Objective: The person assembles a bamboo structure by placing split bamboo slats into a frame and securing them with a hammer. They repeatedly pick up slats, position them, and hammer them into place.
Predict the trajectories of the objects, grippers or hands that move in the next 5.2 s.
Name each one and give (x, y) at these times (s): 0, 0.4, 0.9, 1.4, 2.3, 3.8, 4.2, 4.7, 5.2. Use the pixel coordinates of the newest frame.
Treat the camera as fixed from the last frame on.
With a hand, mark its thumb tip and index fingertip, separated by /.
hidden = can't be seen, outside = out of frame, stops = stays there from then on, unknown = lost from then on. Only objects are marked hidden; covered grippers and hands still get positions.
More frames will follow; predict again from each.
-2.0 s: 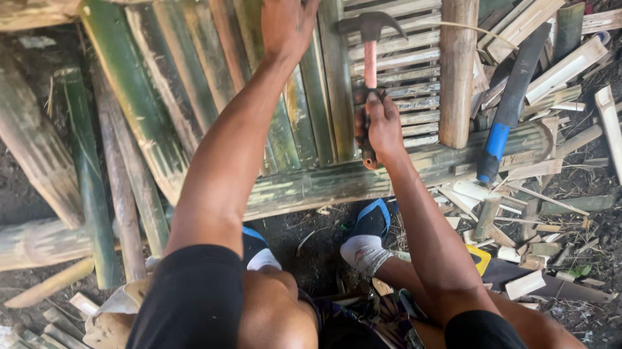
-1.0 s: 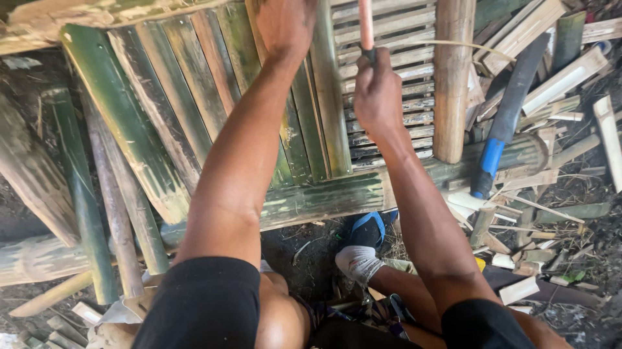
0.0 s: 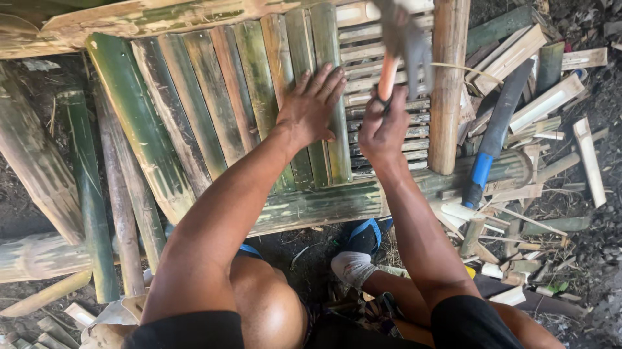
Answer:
claw hammer: (389, 70) (360, 65) (371, 59) (377, 176) (226, 192) (224, 184) stops
blue-handled machete: (498, 130) (498, 130) (498, 130) (498, 130) (498, 130) (498, 130) (498, 130) (498, 130) (463, 137)
dark green bamboo slat: (90, 197) (90, 197) (90, 197) (90, 197) (64, 197) (337, 136) (332, 146) stops
left hand: (337, 143)/(343, 77) (328, 142)/(338, 80) (325, 135)/(341, 95) (311, 139)/(317, 121) (68, 283)/(49, 280) (330, 108)/(351, 114) (318, 129)/(350, 119) (334, 180)/(354, 149) (337, 182)/(346, 150)
right hand: (375, 92)/(378, 84) (368, 89)/(373, 73) (371, 92)/(366, 94) (361, 203)/(360, 203) (236, 225)/(235, 211) (349, 217)/(343, 214) (346, 214)/(340, 217) (348, 213)/(344, 219) (448, 182)/(467, 176)

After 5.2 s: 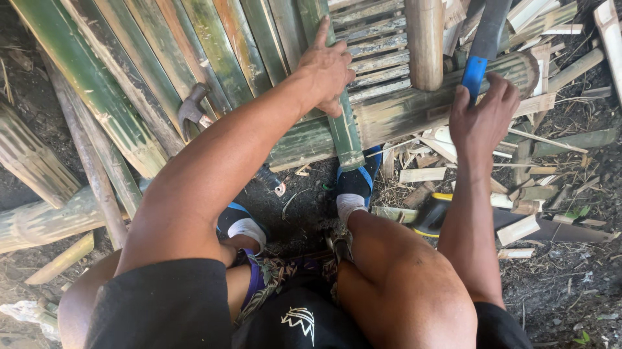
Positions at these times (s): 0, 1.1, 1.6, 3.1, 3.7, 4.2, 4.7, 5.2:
blue-handled machete: (486, 39) (446, 91) (470, 86) (460, 91) (476, 86) stops
dark green bamboo slat: (331, 82) (387, 113) (424, 121) (402, 119) (324, 64) (302, 20) (303, 26) (290, 29)
left hand: (336, 115)/(343, 77) (444, 121)/(422, 97) (364, 169)/(363, 134) (384, 157)/(369, 130) (337, 106)/(302, 72) (327, 54)/(283, 27) (102, 166)/(100, 162) (155, 280)/(158, 276)
right hand: (465, 92)/(488, 80) (438, 156)/(450, 148) (456, 150)/(468, 143) (455, 137)/(472, 128) (461, 4)/outside (388, 46)/(392, 24) (313, 88)/(328, 43) (305, 90)/(320, 58)

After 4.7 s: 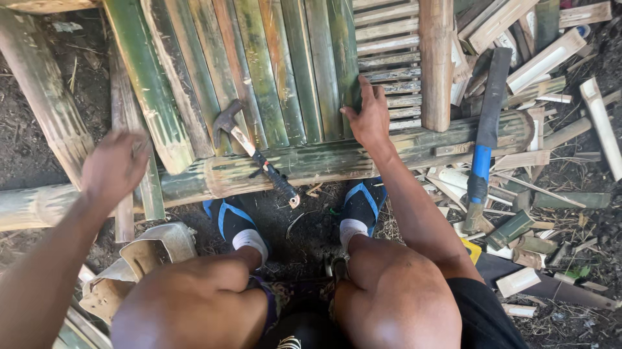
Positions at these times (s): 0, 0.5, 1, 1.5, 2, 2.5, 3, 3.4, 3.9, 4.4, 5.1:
claw hammer: (255, 153) (255, 153) (255, 153) (256, 158) (351, 144) (398, 171) (376, 167) (376, 164) (374, 167) (390, 177) (378, 163)
dark green bamboo slat: (345, 58) (333, 60) (335, 70) (339, 74) (339, 74) (343, 73) (343, 76) (342, 76) (344, 78) (334, 67) (334, 67)
left hand: (149, 148)/(146, 146) (159, 273)/(161, 270) (183, 269)/(182, 266) (176, 273)/(178, 270) (136, 274)/(142, 269) (352, 129)/(353, 125) (355, 133)/(355, 128) (352, 132)/(356, 125) (337, 130)/(362, 101) (330, 128)/(361, 97) (280, 126)/(298, 109)
right hand: (343, 110)/(363, 75) (336, 112)/(353, 86) (341, 112)/(351, 95) (263, 177)/(267, 147) (359, 180)/(356, 151) (399, 193)/(404, 183) (383, 189)/(388, 178) (383, 186)/(389, 182) (381, 185)/(388, 179) (385, 188)/(388, 179) (377, 183)/(381, 174)

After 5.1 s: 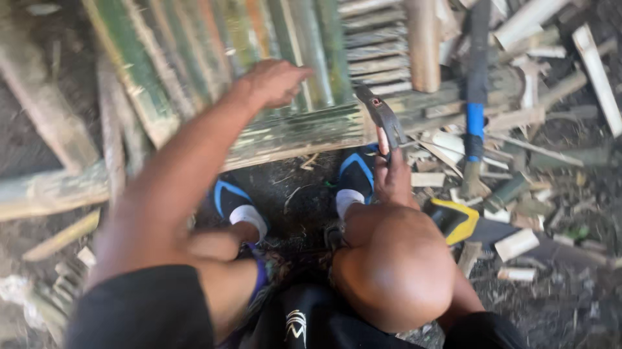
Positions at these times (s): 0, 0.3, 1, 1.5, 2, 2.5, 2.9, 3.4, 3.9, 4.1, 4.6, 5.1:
claw hammer: (383, 141) (300, 151) (183, 207) (198, 197) (226, 164) (286, 16) (357, 1) outside outside outside outside outside
left hand: (286, 97)/(305, 80) (168, 180)/(168, 176) (178, 222)/(174, 222) (181, 222)/(175, 222) (161, 238)/(160, 229) (201, 69)/(200, 59) outside outside (334, 6)/outside (332, 20)/outside (330, 28)/outside (280, 84)/(286, 70)
right hand: (382, 158)/(386, 150) (350, 151)/(358, 146) (329, 150)/(337, 137) (331, 154)/(342, 143) (328, 150)/(337, 140) (359, 67)/(365, 54) (369, 61)/(368, 60) outside outside outside outside (347, 51)/(353, 38)

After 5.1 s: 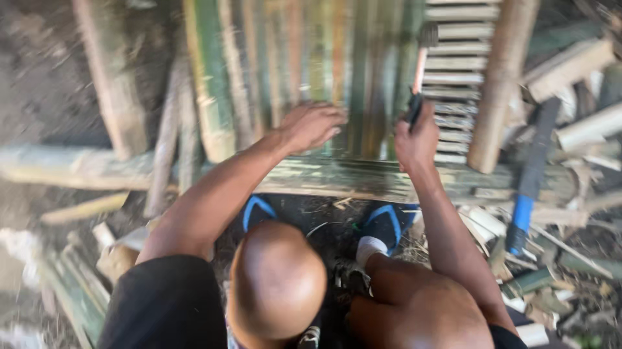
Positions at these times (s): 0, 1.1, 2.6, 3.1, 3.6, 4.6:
claw hammer: (419, 78) (304, 142) stops
weathered brown bamboo slat: (167, 136) (146, 157) (118, 258) stops
tan bamboo slat: hidden hidden (178, 286) (159, 274) (144, 287) (104, 303)
left hand: (333, 128)/(341, 116) (149, 167)/(158, 164) (200, 322)/(194, 317) (197, 316)/(198, 306) (182, 313)/(163, 321) outside
right hand: (405, 116)/(413, 106) (338, 159)/(339, 147) (234, 241)/(230, 223) (234, 247)/(233, 226) (254, 215)/(256, 194) (261, 165)/(267, 151)

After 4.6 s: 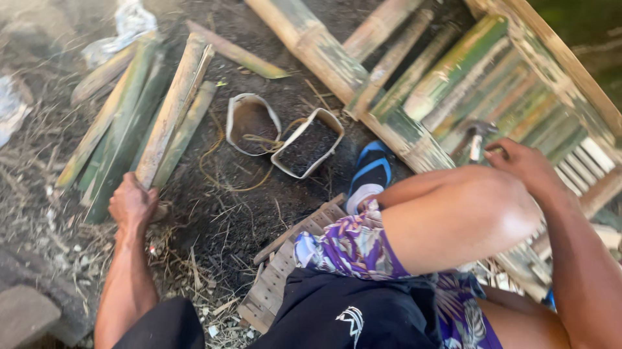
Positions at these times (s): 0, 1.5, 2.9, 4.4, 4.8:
blue-handled machete: (558, 284) (558, 284) (558, 284) (558, 284) (547, 311)
tan bamboo slat: (167, 116) (492, 144) (569, 220) (518, 235) (518, 235)
left hand: (155, 185)/(136, 178) (416, 98)/(438, 82) (550, 235)/(555, 247) (502, 242)/(519, 242) (504, 249)/(513, 243)
right hand: (488, 156)/(489, 150) (537, 213)/(581, 182) (519, 258)/(546, 262) (526, 307)/(536, 307) (517, 315)/(530, 323)

